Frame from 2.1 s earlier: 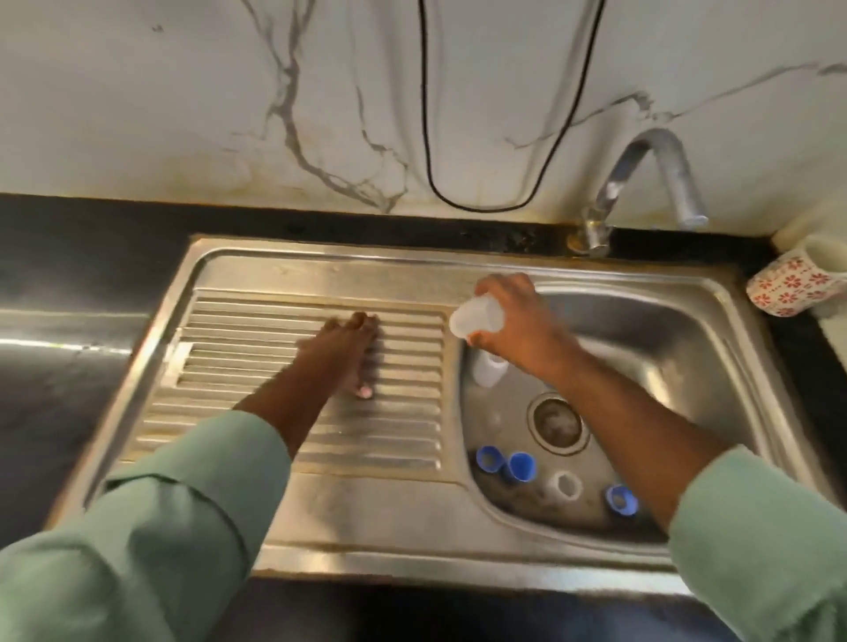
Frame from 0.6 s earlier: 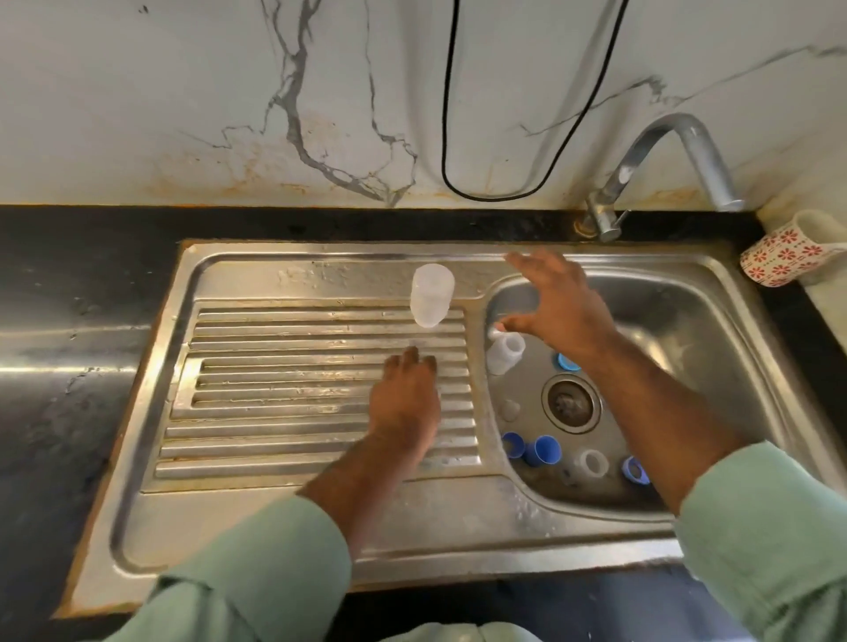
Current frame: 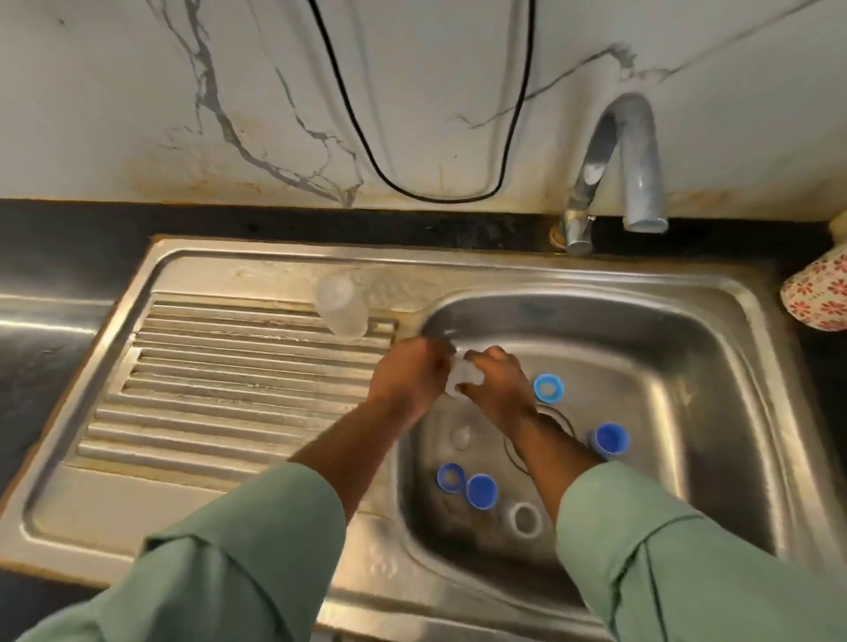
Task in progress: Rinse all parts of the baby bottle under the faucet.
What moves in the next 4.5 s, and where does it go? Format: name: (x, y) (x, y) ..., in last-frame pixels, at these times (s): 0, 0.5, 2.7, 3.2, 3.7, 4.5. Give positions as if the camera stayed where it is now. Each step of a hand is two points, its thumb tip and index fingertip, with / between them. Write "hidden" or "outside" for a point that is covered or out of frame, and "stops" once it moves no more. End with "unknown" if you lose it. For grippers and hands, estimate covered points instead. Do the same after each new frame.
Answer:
clear plastic baby bottle: (463, 375) (570, 343) (556, 378) (545, 376) (536, 375) (550, 403)
left hand: (447, 353)/(450, 358) (583, 241)/(560, 231) unknown
right hand: (457, 386)/(462, 360) (562, 345)/(567, 311) (547, 336)/(527, 357) unknown

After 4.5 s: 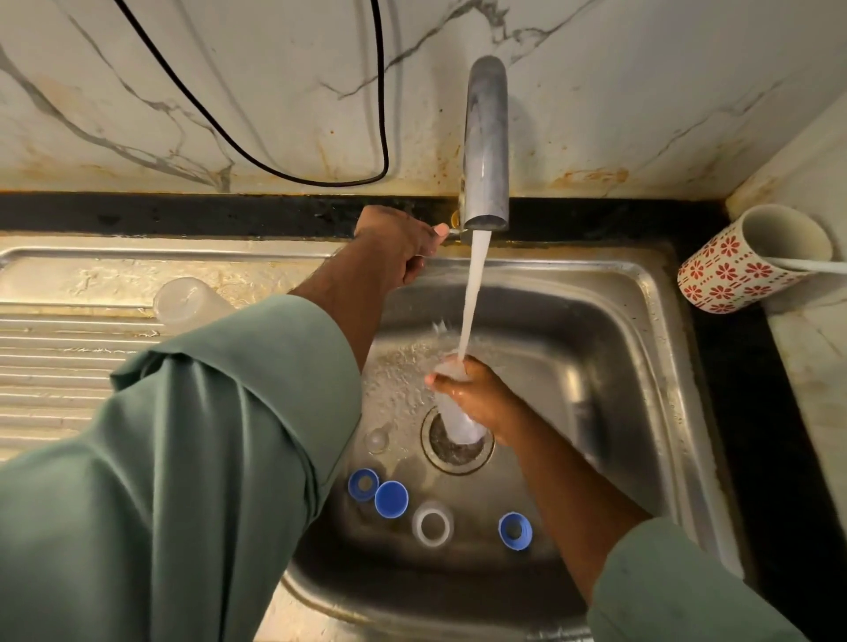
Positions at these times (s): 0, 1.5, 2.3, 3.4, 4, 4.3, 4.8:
clear plastic baby bottle: (458, 401) (480, 386) (449, 374) (146, 317) (105, 311) stops
metal faucet handle: (455, 233) hidden hidden hidden (229, 257) hidden hidden
left hand: (432, 238)/(425, 245) (460, 223)/(461, 216) (285, 420)/(300, 406) (102, 461)/(100, 378) (101, 465)/(103, 394) (163, 471)/(155, 401) (376, 494)/(387, 465)
right hand: (419, 375)/(435, 368) (457, 366)/(454, 375) (446, 416)/(449, 373) (98, 338)/(70, 310) (59, 339)/(4, 277) (191, 378)/(165, 331) (463, 560)/(427, 513)

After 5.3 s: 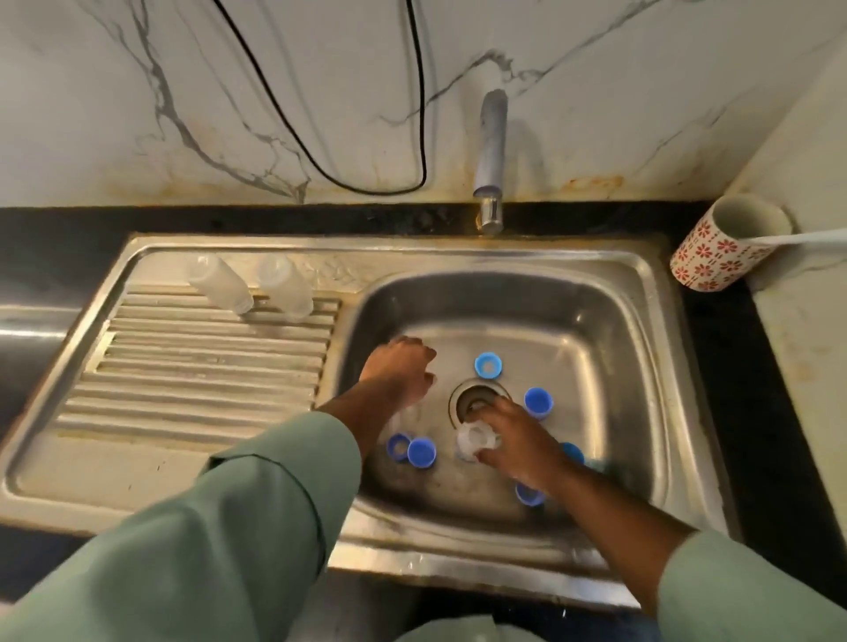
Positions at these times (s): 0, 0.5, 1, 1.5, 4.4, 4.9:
baby bottle with colorful print: (476, 439) (475, 306) (477, 313) (485, 335) (466, 350) (475, 348)
left hand: (435, 373)/(430, 351) (515, 209)/(499, 202) (461, 220)/(462, 219) (462, 217)/(459, 203) unknown
right hand: (474, 455)/(466, 417) (469, 313)/(475, 278) (474, 317)/(476, 287) (487, 310)/(480, 303) (449, 334)/(466, 324) unknown

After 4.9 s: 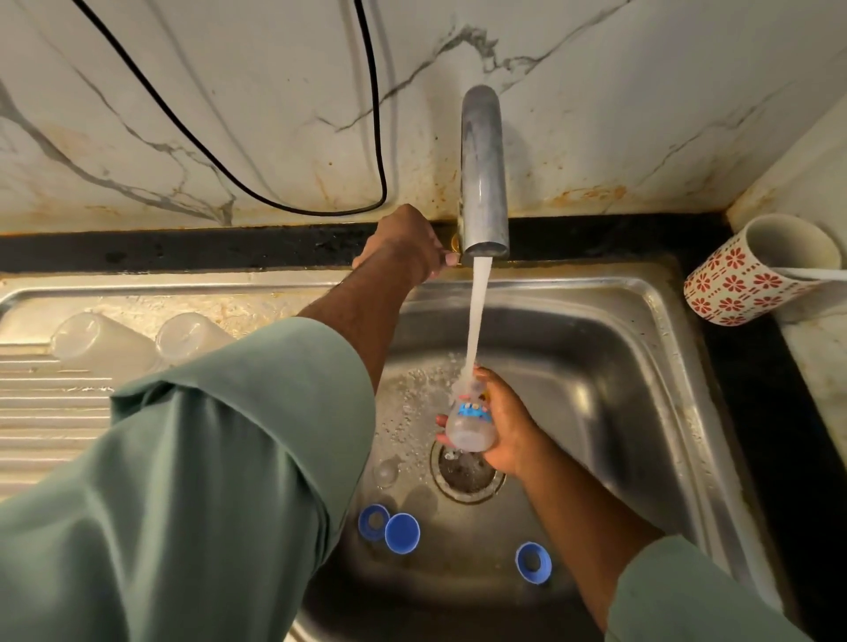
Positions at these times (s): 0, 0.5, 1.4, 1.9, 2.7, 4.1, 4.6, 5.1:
baby bottle with colorful print: (459, 398) (469, 395) (473, 406) (480, 392) outside (27, 378) (34, 352) (34, 352)

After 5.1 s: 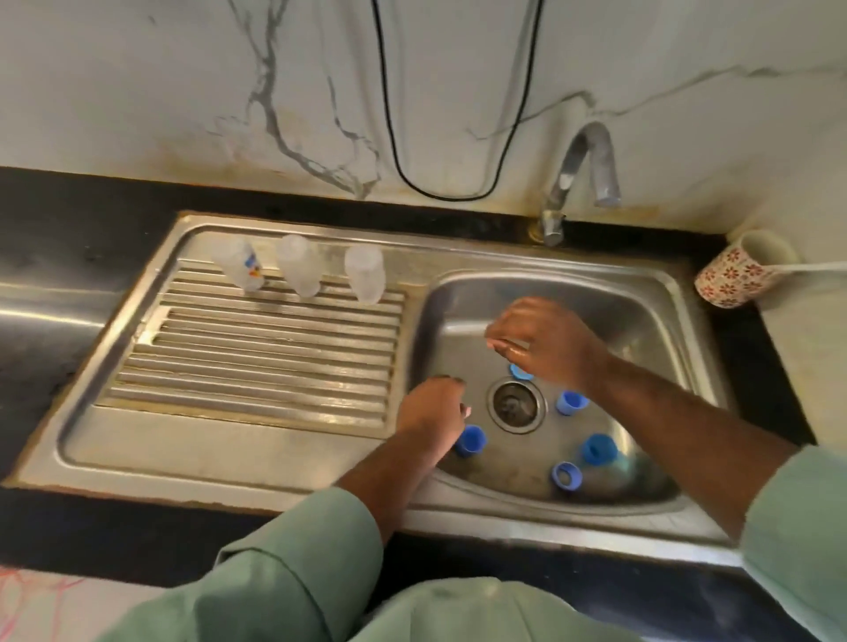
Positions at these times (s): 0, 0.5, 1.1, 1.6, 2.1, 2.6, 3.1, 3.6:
blue bottle screw ring: (566, 475) (566, 475) (544, 396) (546, 337) (532, 337) (529, 338) (530, 337) (530, 324)
left hand: (466, 404)/(458, 390) (504, 437)/(508, 422) (530, 303)/(527, 298) (541, 228)/(542, 218) (541, 229)/(542, 227) (533, 227)/(533, 226) (536, 224)/(535, 226) (541, 221)/(541, 229)
right hand: (494, 344)/(492, 337) (570, 449)/(555, 444) (542, 393)/(530, 392) (545, 326)/(536, 328) (524, 326)/(522, 325) (516, 322)/(517, 322) (525, 323)/(522, 320) (522, 307)/(520, 314)

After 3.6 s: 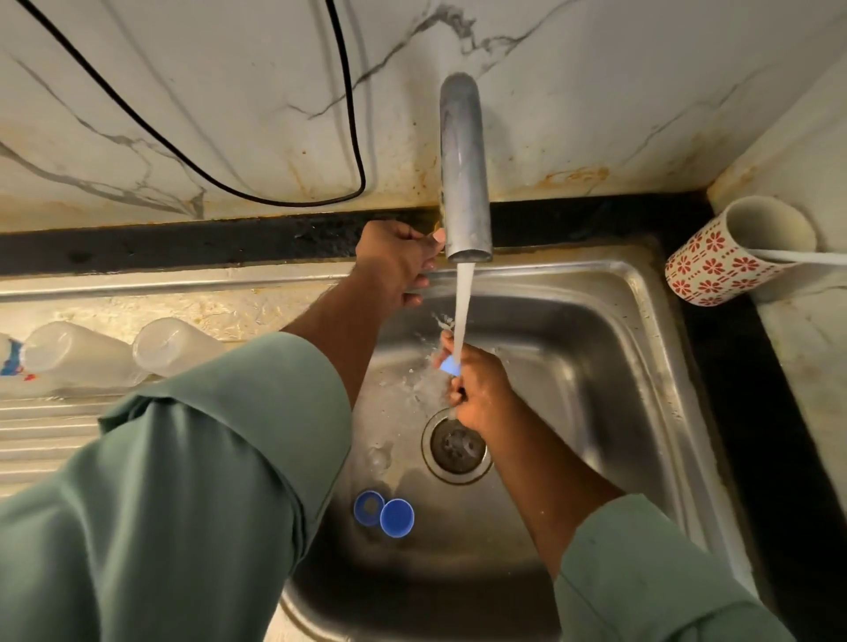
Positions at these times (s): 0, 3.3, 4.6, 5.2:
blue bottle screw ring: (451, 365) (452, 375) (450, 357) (342, 391)
left hand: (433, 232)/(433, 246) (415, 237)/(421, 249) (421, 252)/(426, 270) (376, 353)/(400, 321)
right hand: (441, 338)/(437, 353) (451, 335)/(450, 369) (432, 358)/(440, 353) (466, 413)/(466, 394)

